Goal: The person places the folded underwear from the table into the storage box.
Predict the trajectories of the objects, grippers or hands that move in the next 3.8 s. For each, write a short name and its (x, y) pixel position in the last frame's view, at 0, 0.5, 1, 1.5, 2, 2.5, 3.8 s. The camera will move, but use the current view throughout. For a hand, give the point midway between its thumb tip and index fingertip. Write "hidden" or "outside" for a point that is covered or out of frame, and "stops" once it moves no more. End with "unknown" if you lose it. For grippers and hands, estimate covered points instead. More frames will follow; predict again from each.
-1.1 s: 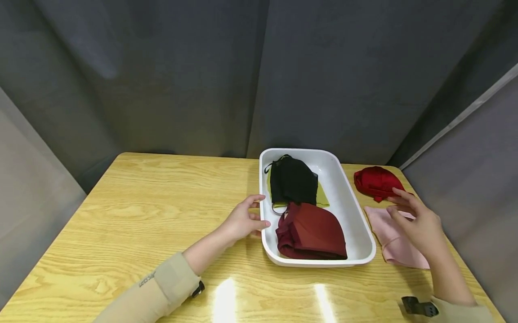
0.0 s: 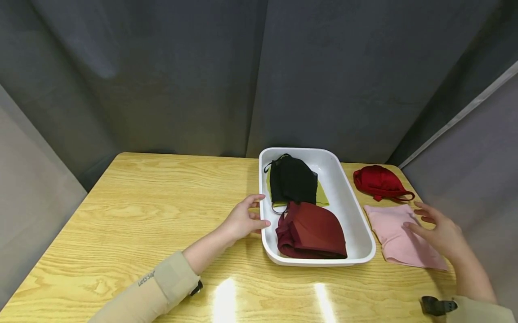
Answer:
folded pink underwear: (401, 236) (401, 236) (401, 236) (398, 237) (398, 238) (399, 233) (400, 224)
right hand: (412, 210) (415, 218) (413, 218) (407, 220) (405, 220) (403, 218) (405, 207)

